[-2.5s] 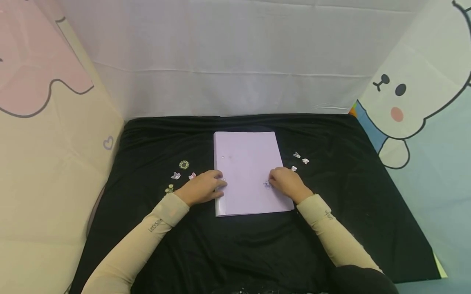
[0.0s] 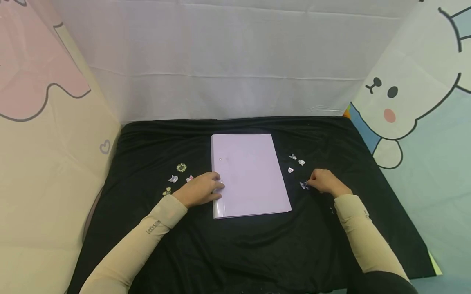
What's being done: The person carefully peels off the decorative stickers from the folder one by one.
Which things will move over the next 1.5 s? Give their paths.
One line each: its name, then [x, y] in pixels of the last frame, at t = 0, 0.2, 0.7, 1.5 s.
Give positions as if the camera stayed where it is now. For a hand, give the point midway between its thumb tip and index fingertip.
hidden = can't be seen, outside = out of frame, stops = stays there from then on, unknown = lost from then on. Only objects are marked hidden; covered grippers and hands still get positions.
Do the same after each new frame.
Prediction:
right hand: [308, 184] [310, 184] [311, 183] [311, 173]

